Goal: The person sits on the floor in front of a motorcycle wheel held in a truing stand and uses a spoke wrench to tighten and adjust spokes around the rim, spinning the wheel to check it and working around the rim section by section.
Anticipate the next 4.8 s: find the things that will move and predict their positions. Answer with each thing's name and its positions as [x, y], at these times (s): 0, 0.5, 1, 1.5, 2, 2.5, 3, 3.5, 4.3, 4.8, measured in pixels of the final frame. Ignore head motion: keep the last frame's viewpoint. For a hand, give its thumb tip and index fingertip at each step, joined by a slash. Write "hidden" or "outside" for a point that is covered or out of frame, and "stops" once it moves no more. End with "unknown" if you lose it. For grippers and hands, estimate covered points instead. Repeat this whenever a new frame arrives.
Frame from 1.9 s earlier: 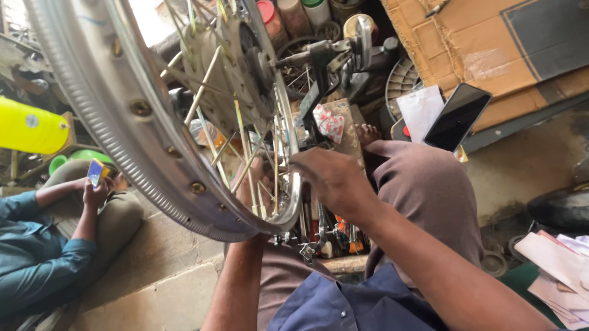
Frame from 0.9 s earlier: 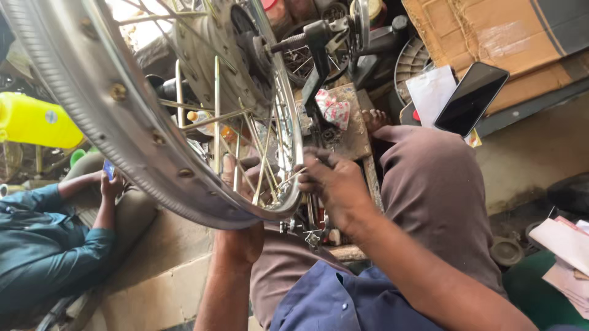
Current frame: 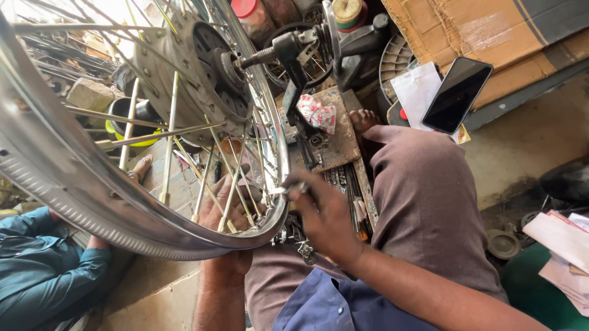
chrome spoked motorcycle wheel: [179, 83] [181, 83] [185, 84] [188, 85] [187, 81] [189, 82] [190, 83] [191, 83] [187, 93] [199, 87]
small metal spoke wrench: [288, 189] [294, 160] [291, 184] [289, 187] [305, 165] [284, 165] [292, 160] [292, 172] [296, 169] [306, 154]
left hand: [223, 181]/[240, 168] [238, 187]/[248, 165] [238, 184]/[249, 167] [247, 179]/[260, 170] [239, 178]/[257, 164] [235, 185]/[253, 170] [246, 176]/[254, 174] [258, 170]/[262, 162] [257, 178]/[265, 168] [256, 164]/[266, 162]
right hand: [291, 185]/[286, 170] [306, 140]/[303, 128] [295, 189]/[289, 178] [296, 184]/[293, 166] [311, 152]/[309, 142] [286, 164]/[280, 158] [296, 145]/[287, 144] [297, 167]/[292, 155] [300, 157]/[292, 149] [325, 136]/[315, 128]

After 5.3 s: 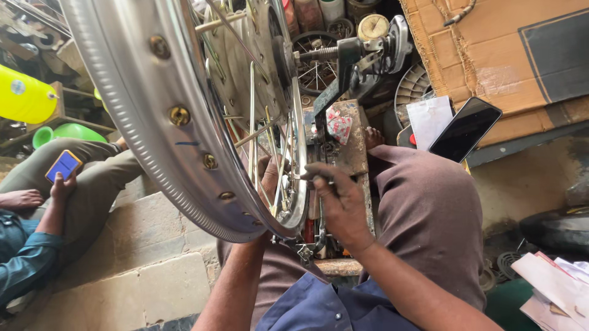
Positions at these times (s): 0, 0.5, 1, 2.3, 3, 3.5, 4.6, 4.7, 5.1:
chrome spoked motorcycle wheel: [225, 78] [223, 75] [220, 66] [220, 65] [216, 66] [218, 65] [225, 83] [212, 95] [279, 59]
small metal spoke wrench: [311, 178] [302, 150] [306, 163] [322, 162] [304, 168] [318, 162] [353, 165] [348, 169] [351, 136]
left hand: [272, 161]/[280, 162] [272, 168]/[280, 169] [253, 165]/[268, 153] [233, 173]/[258, 154] [244, 166]/[258, 164] [249, 162]/[252, 152] [114, 142]/[178, 117] [134, 81]/[173, 87] [290, 221]/[282, 195]
right hand: [315, 181]/[308, 170] [300, 145]/[294, 130] [311, 151]/[307, 145] [329, 149]/[325, 135] [302, 166]/[296, 152] [328, 146]/[319, 140] [358, 133]/[351, 139] [348, 140]/[341, 142] [345, 136]/[343, 123]

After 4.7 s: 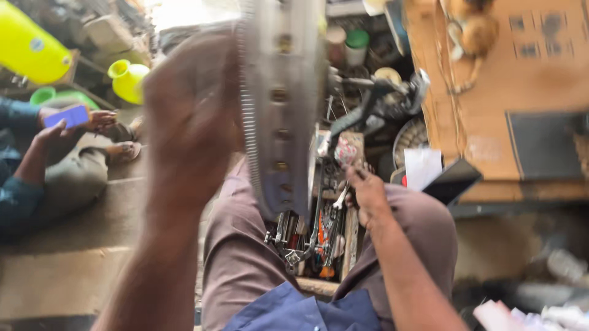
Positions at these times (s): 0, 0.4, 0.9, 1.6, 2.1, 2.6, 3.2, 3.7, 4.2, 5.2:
chrome spoked motorcycle wheel: [281, 87] [313, 81] [322, 85] [309, 82] [303, 84] [302, 85] [287, 88] [274, 85] [251, 74] [254, 74]
small metal spoke wrench: [342, 195] [353, 164] [355, 170] [353, 169] [353, 169] [352, 168] [337, 169] [334, 169] [323, 183] [315, 188]
left hand: [234, 60]/[248, 74] [285, 225]/[285, 199] [278, 223]/[268, 207] [277, 216]/[271, 201] [285, 222]/[277, 198] [290, 220]/[287, 205] [276, 220]/[272, 210] [206, 157]/[224, 157] [259, 185]/[258, 168] [253, 163]/[267, 168]
right hand: [348, 168]/[341, 169] [348, 163]/[348, 151] [347, 168]/[347, 165] [344, 169]/[344, 169] [344, 169]/[343, 169] [343, 169]/[343, 169] [340, 170]/[339, 168] [336, 167]/[337, 165] [337, 174]/[330, 164] [335, 177]/[331, 169]

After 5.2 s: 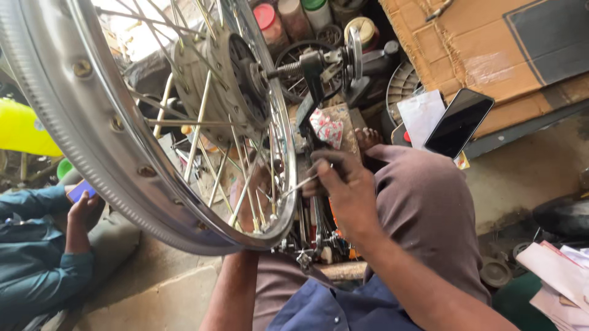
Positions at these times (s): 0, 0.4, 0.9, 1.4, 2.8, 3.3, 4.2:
small metal spoke wrench: [304, 182] [286, 202] [317, 169] [293, 181] [298, 188] [302, 172] [297, 198]
left hand: [242, 174]/[257, 174] [250, 172]/[259, 159] [244, 172]/[261, 162] [238, 168]/[273, 168] [252, 179]/[261, 172] [251, 180]/[260, 180] [260, 177]/[267, 180]
right hand: [320, 165]/[314, 157] [295, 203]/[287, 191] [328, 152]/[323, 146] [295, 170]/[290, 170] [302, 187]/[302, 178] [297, 168]/[292, 153] [302, 200]/[298, 189]

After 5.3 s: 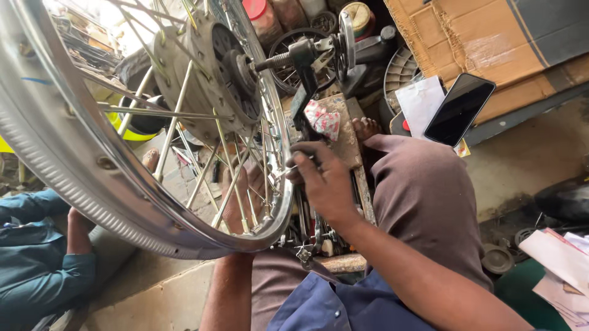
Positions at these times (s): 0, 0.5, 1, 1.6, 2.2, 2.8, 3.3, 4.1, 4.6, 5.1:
chrome spoked motorcycle wheel: [191, 83] [192, 84] [194, 87] [196, 87] [200, 88] [200, 85] [210, 89] [210, 89] [155, 111] [154, 110]
small metal spoke wrench: [289, 169] [288, 175] [274, 192] [319, 167] [299, 178] [306, 166] [299, 178] [344, 123] hidden hidden
left hand: [239, 174]/[261, 162] [236, 172]/[276, 168] [242, 169]/[264, 164] [244, 170]/[261, 167] [253, 173]/[268, 170] [257, 175]/[259, 160] [252, 173]/[261, 166] [250, 162]/[270, 168] [115, 46]/[148, 99] [232, 174]/[217, 149]
right hand: [297, 155]/[292, 149] [294, 152]/[286, 153] [277, 190]/[276, 177] [320, 157]/[316, 147] [298, 174]/[293, 160] [310, 159]/[307, 148] [305, 160]/[296, 161] [365, 114]/[363, 94] [326, 118]/[323, 107] [312, 63]/[307, 54]

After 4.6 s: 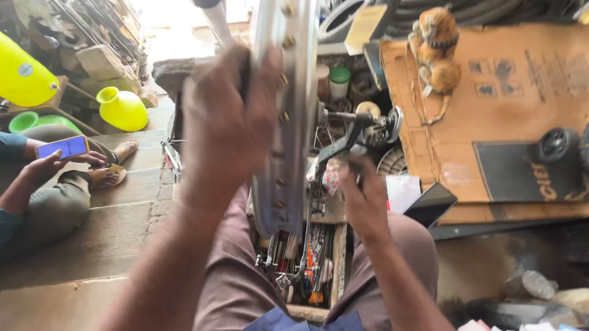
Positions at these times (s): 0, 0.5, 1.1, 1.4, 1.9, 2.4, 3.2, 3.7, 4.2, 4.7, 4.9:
chrome spoked motorcycle wheel: [285, 110] [285, 110] [285, 110] [285, 110] [285, 110] [285, 110] [283, 119] [286, 119] [287, 118] [280, 122] [281, 122]
left hand: [274, 63]/[264, 101] [248, 186]/[248, 160] [288, 107]/[289, 110] [284, 111]/[295, 108] [277, 185]/[296, 165] [231, 248]/[225, 237] [272, 246]/[268, 227] [278, 238]/[276, 227] [278, 234]/[277, 225] [273, 203]/[268, 203] [267, 196]/[264, 196]
right hand: [341, 172]/[340, 163] [344, 129]/[342, 121] [355, 87]/[349, 85] [361, 105]/[353, 104] [332, 119]/[328, 107] [322, 181]/[333, 178] [306, 188]/[325, 181] [313, 186]/[325, 180] [315, 187]/[325, 178] [316, 189]/[325, 178] [312, 187]/[325, 180]

